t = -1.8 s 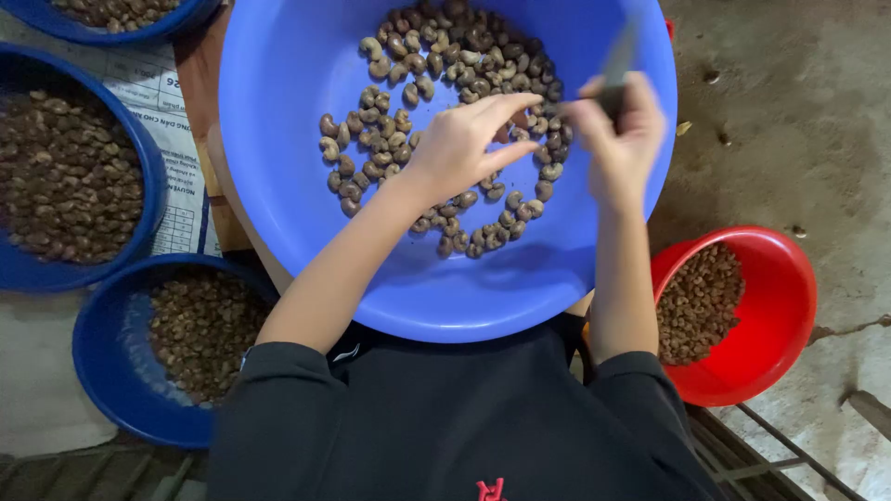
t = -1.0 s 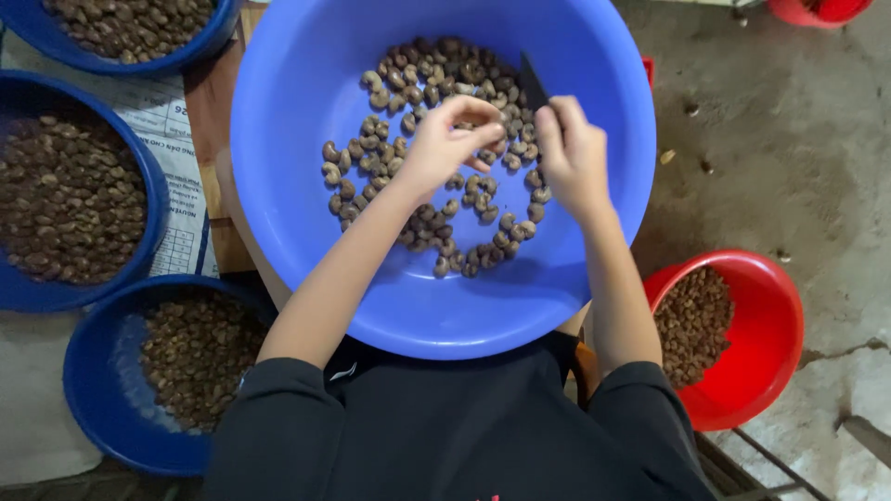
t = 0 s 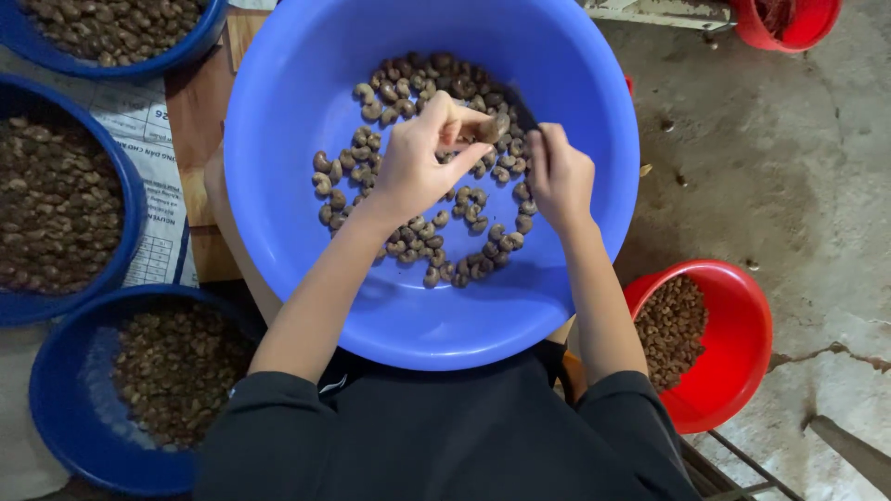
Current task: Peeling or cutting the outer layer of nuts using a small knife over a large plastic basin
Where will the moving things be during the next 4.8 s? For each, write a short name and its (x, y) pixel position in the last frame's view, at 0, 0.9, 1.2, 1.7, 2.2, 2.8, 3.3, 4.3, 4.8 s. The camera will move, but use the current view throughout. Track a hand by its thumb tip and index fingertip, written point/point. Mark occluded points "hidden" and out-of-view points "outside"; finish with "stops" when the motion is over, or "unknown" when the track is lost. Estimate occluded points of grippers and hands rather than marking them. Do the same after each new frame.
small dark knife: (526, 117) (535, 119) (512, 129) (535, 104) (523, 127) (670, 103) (692, 108) (650, 94) (644, 81)
brown cashew nut: (494, 128) (500, 133) (487, 131) (498, 140) (493, 137) (602, 137) hidden hidden hidden
left hand: (489, 147)/(449, 147) (503, 141)/(506, 138) (494, 140)/(482, 152) (501, 145)/(487, 163) (499, 150)/(478, 156) (482, 160)/(472, 132) (354, 223)/(337, 220) (480, 146)/(475, 103) (501, 211)/(520, 166)
right hand: (535, 137)/(533, 141) (527, 137)/(524, 138) (521, 151)/(515, 147) (537, 126)/(534, 127) (524, 151)/(528, 145) (627, 122)/(633, 139) (664, 118)/(672, 118) (638, 100)/(631, 100) (623, 101)/(617, 105)

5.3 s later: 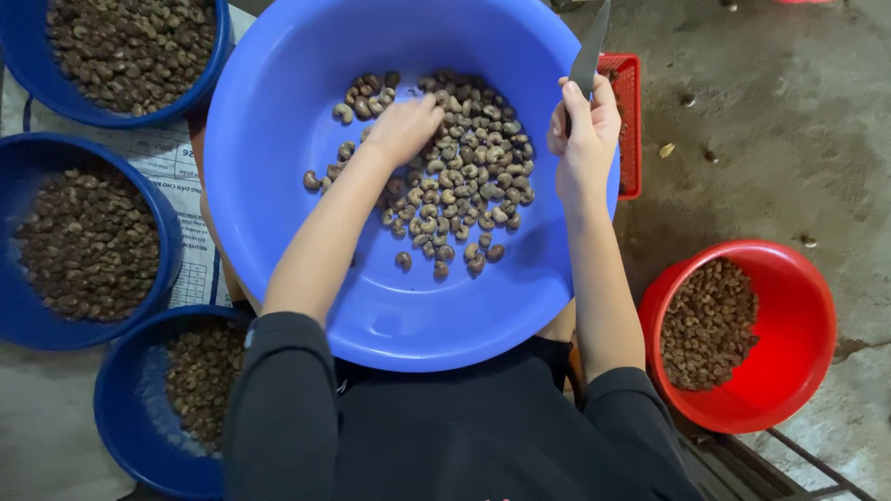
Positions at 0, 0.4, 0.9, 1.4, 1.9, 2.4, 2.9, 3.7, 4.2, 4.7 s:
small dark knife: (588, 60) (524, 89) (494, 101) (472, 115) (473, 113) (485, 109) (468, 122) (512, 101) (697, 108) (476, 134)
brown cashew nut: hidden (449, 130) (467, 130) (442, 119) (429, 112) (463, 144) (425, 115) (488, 151) hidden hidden
left hand: (424, 121)/(429, 121) (457, 137)/(456, 148) (463, 141)/(469, 111) (443, 128)/(451, 112) (432, 128)/(425, 104) (456, 155)/(462, 129) (428, 128)/(426, 107) (476, 167)/(476, 151) (436, 196)/(453, 186) (440, 127)/(435, 103)
right hand: (569, 85)/(565, 88) (511, 109)/(515, 107) (482, 134)/(483, 121) (488, 134)/(484, 127) (488, 135)/(491, 130) (468, 146)/(471, 134) (491, 145)/(483, 130) (489, 138)/(503, 143) (687, 122)/(663, 124) (489, 148)/(487, 140)

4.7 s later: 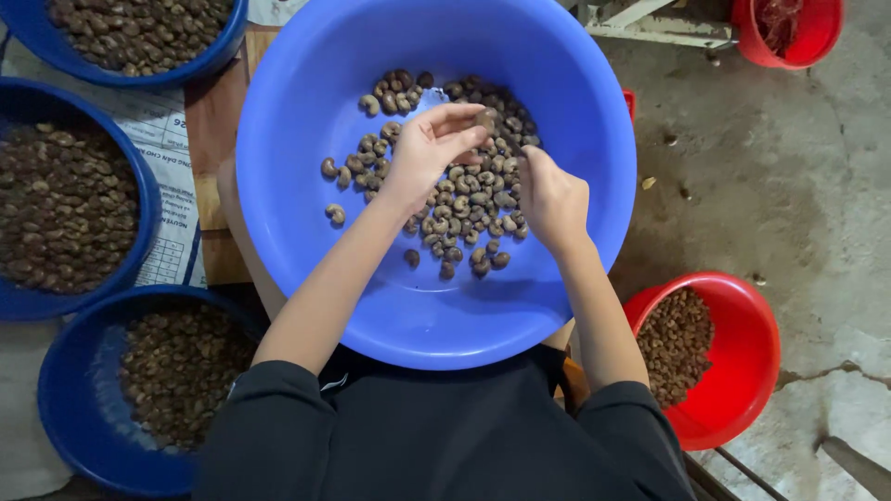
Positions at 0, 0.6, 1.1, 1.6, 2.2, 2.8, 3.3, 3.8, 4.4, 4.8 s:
small dark knife: (514, 143) (524, 145) (515, 152) (539, 145) (523, 153) (523, 154) (639, 155) (725, 133) (508, 91) (492, 110)
brown cashew nut: (484, 122) (488, 140) (491, 137) (512, 173) (500, 137) (493, 141) (610, 172) hidden hidden hidden
left hand: (487, 131)/(482, 108) (486, 150)/(460, 136) (493, 150)/(460, 139) (512, 184)/(515, 175) (495, 146)/(499, 130) (491, 149)/(493, 136) (519, 188)/(522, 158) (458, 203)/(469, 205) (455, 128)/(455, 111) (475, 135)/(475, 113)
right hand: (524, 158)/(524, 150) (527, 163)/(528, 155) (525, 167)/(526, 160) (513, 172)/(525, 162) (536, 174)/(534, 165) (528, 174)/(530, 165) (610, 165)/(619, 160) (711, 150)/(694, 144) (518, 115)/(512, 104) (479, 129)/(484, 107)

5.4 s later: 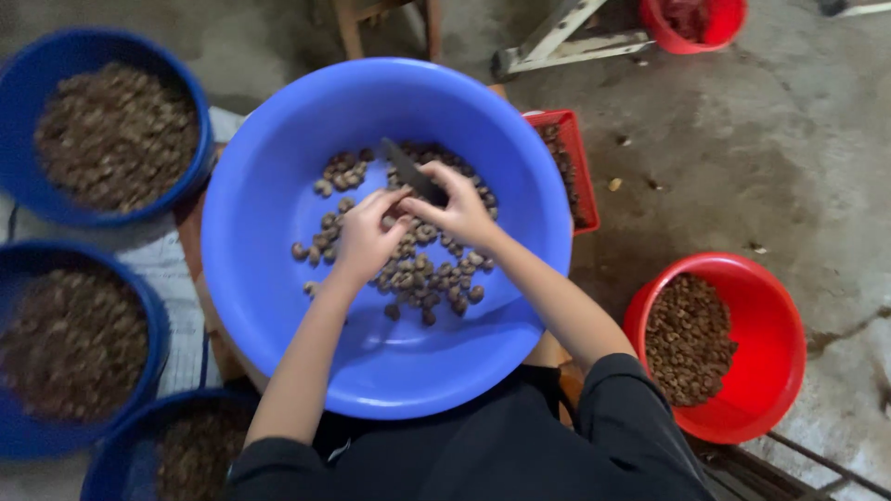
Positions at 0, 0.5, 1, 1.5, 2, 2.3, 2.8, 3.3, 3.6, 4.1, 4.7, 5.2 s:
small dark knife: (415, 177) (419, 152) (424, 173) (419, 165) (412, 165) (410, 168) (438, 151) (627, 137) (595, 125) (410, 156) (408, 168) (411, 171)
brown cashew nut: (401, 210) (394, 183) (376, 178) (403, 192) (397, 185) (376, 173) (409, 185) hidden hidden hidden hidden hidden
brown cashew nut: hidden hidden hidden hidden hidden hidden hidden hidden hidden (398, 183) (363, 177) (365, 177)
left hand: (411, 213)/(407, 193) (397, 195)/(394, 178) (379, 190)/(373, 179) (403, 205)/(399, 193) (395, 192)/(398, 174) (375, 183)/(375, 165) (411, 197)/(403, 179) (419, 168)/(407, 158) (405, 178)/(400, 168) (403, 192)/(396, 169) (369, 185)/(363, 172) (367, 185)/(361, 171)
right hand: (400, 202)/(412, 171) (432, 170)/(426, 165) (434, 187)/(426, 179) (413, 190)/(419, 168) (425, 180)/(418, 176) (432, 181)/(428, 173) (444, 170)/(438, 168) (591, 137)/(618, 142) (576, 131)/(583, 133) (400, 180)/(402, 174) (429, 188)/(425, 180) (432, 186)/(429, 179)

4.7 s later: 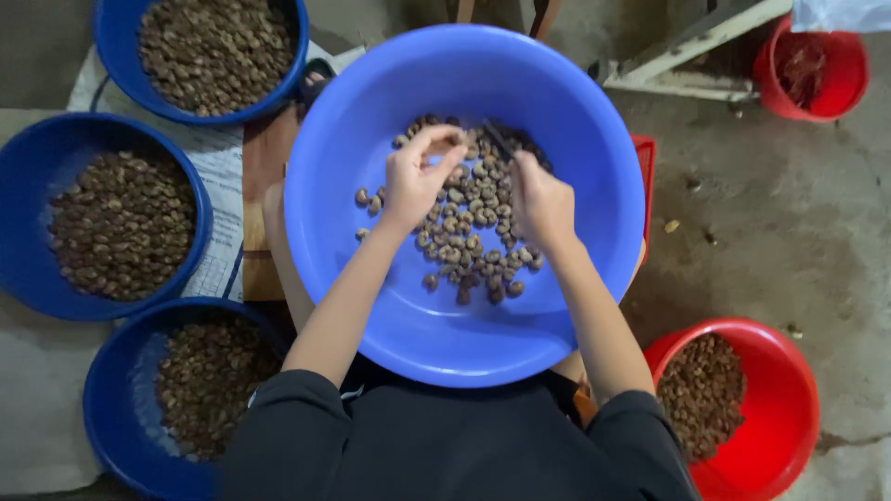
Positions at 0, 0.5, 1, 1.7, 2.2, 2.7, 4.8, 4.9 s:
small dark knife: (500, 143) (501, 148) (513, 147) (520, 151) (514, 146) (507, 151) hidden outside
brown cashew nut: (459, 139) (464, 139) (476, 146) (499, 169) (481, 154) (482, 154) hidden hidden
brown cashew nut: hidden hidden hidden hidden hidden hidden (478, 143) (492, 131)
left hand: (463, 149)/(461, 134) (463, 148)/(461, 133) (481, 156)/(479, 141) (498, 176)/(509, 157) (483, 169)/(482, 157) (485, 167)/(477, 148) (478, 153)/(484, 137) (488, 138)/(493, 120)

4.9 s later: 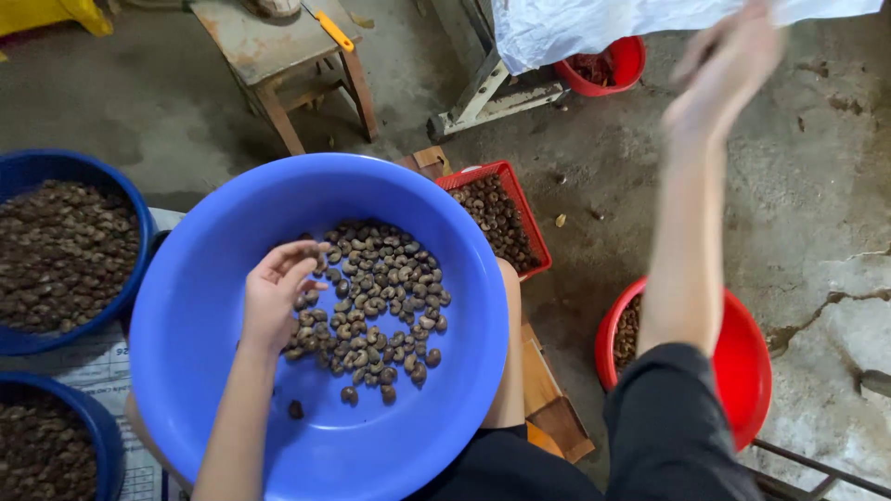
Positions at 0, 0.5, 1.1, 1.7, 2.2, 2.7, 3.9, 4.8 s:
small dark knife: (710, 52) (322, 287) (340, 291) (342, 284) (342, 281) (351, 284) (357, 268) (419, 239)
brown cashew nut: (319, 255) (300, 290) (298, 298) (297, 308) (321, 311) (335, 311) (350, 310) hidden
left hand: (317, 263)/(317, 245) (300, 299)/(286, 289) (305, 307)/(294, 297) (303, 314)/(294, 305) (325, 321)/(312, 307) (323, 319)/(333, 300) (342, 324)/(335, 308) (341, 305)/(348, 305)
right hand: (752, 17)/(703, 38) (345, 301)/(331, 285) (354, 299)/(344, 292) (356, 300)/(344, 294) (360, 294)/(350, 287) (341, 312)/(343, 292) (361, 291)/(357, 285) (409, 252)/(422, 238)

